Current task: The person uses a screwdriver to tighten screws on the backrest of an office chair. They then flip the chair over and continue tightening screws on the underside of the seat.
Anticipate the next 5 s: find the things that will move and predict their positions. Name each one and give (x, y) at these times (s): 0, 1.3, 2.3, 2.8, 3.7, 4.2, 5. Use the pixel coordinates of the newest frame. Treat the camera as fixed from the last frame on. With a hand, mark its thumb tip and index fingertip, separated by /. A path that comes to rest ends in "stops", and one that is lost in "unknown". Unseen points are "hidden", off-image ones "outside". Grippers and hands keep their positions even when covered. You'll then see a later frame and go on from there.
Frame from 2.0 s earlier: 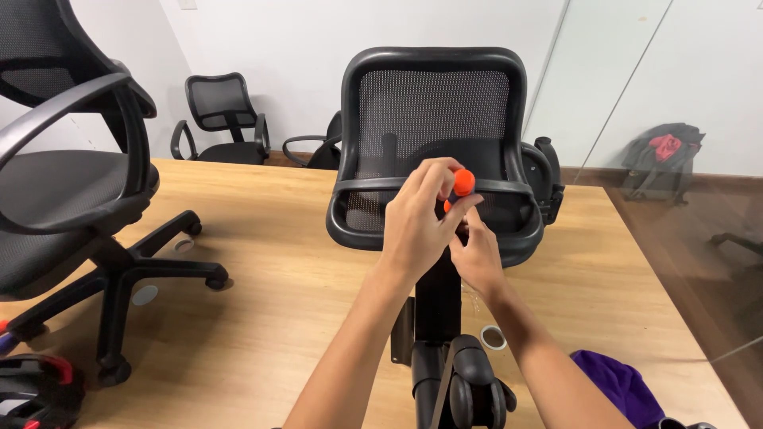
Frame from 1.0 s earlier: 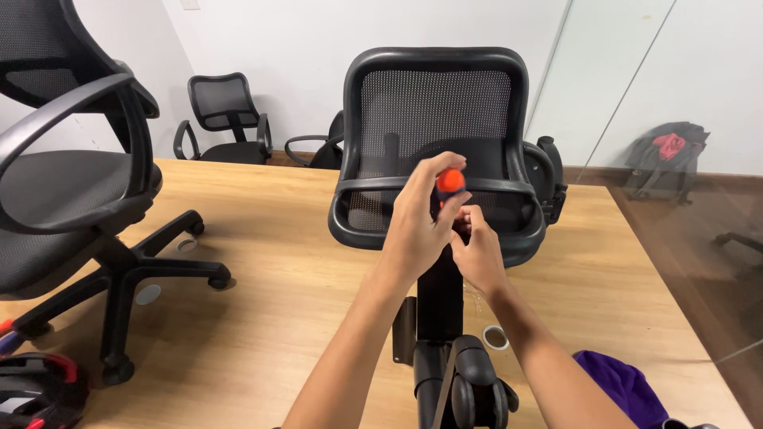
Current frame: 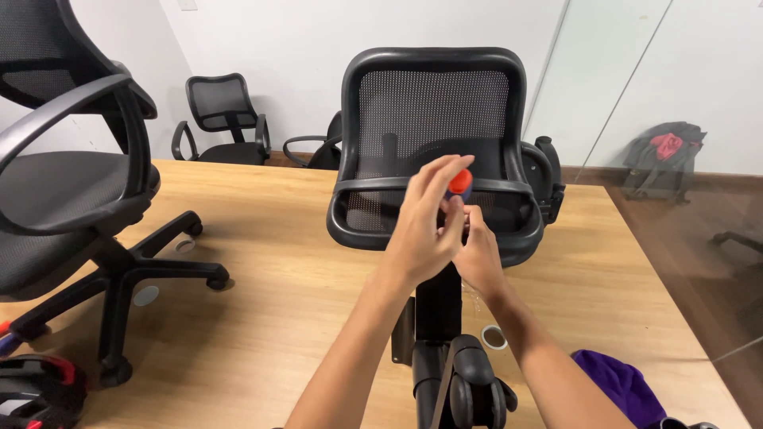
orange and blue screwdriver: (458, 191) (467, 202) (475, 214) (436, 206) (359, 219) (378, 283) (349, 343)
office chair frame with mesh backrest and wheeled base, no seat: (438, 288) (438, 288) (438, 288) (438, 288) (438, 288) (425, 257) (404, 271)
left hand: (458, 200)/(469, 160) (495, 172)/(480, 210) (506, 207)/(483, 220) (453, 177)/(443, 207) (345, 174)/(343, 201) (390, 286)/(392, 283) (391, 330)/(390, 323)
right hand: (440, 230)/(455, 214) (447, 228)/(452, 212) (439, 236)/(444, 219) (448, 232)/(454, 194) (438, 221)/(453, 194) (436, 218)/(449, 192) (406, 227)/(408, 208)

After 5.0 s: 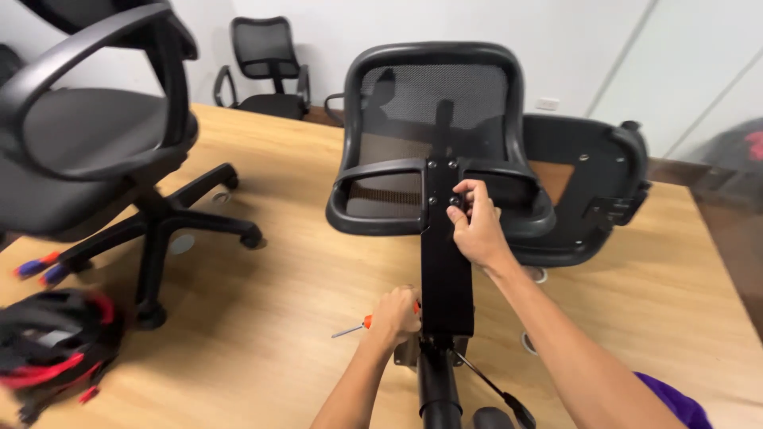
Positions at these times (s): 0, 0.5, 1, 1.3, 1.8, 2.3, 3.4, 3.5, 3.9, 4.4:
orange and blue screwdriver: (372, 321) (372, 313) (362, 314) (356, 308) (354, 301) (350, 285) (368, 168) (444, 156) outside outside
office chair frame with mesh backrest and wheeled base, no seat: (446, 262) (391, 256) (377, 245) (367, 239) (372, 241) (367, 252) (368, 288) stops
left hand: (417, 314)/(417, 307) (375, 316)/(382, 309) (369, 324)/(378, 315) (376, 323)/(368, 314) (376, 310)/(365, 298) (372, 291)/(369, 276) (407, 150)/(404, 153) (500, 137)/(497, 136) outside outside
right hand: (451, 211)/(458, 190) (396, 202)/(407, 197) (381, 196)/(392, 191) (371, 194)/(382, 190) (378, 196)/(388, 194) (382, 224)/(387, 205) (434, 220)/(432, 211) (466, 217)/(460, 204) (725, 348)/(762, 305) outside

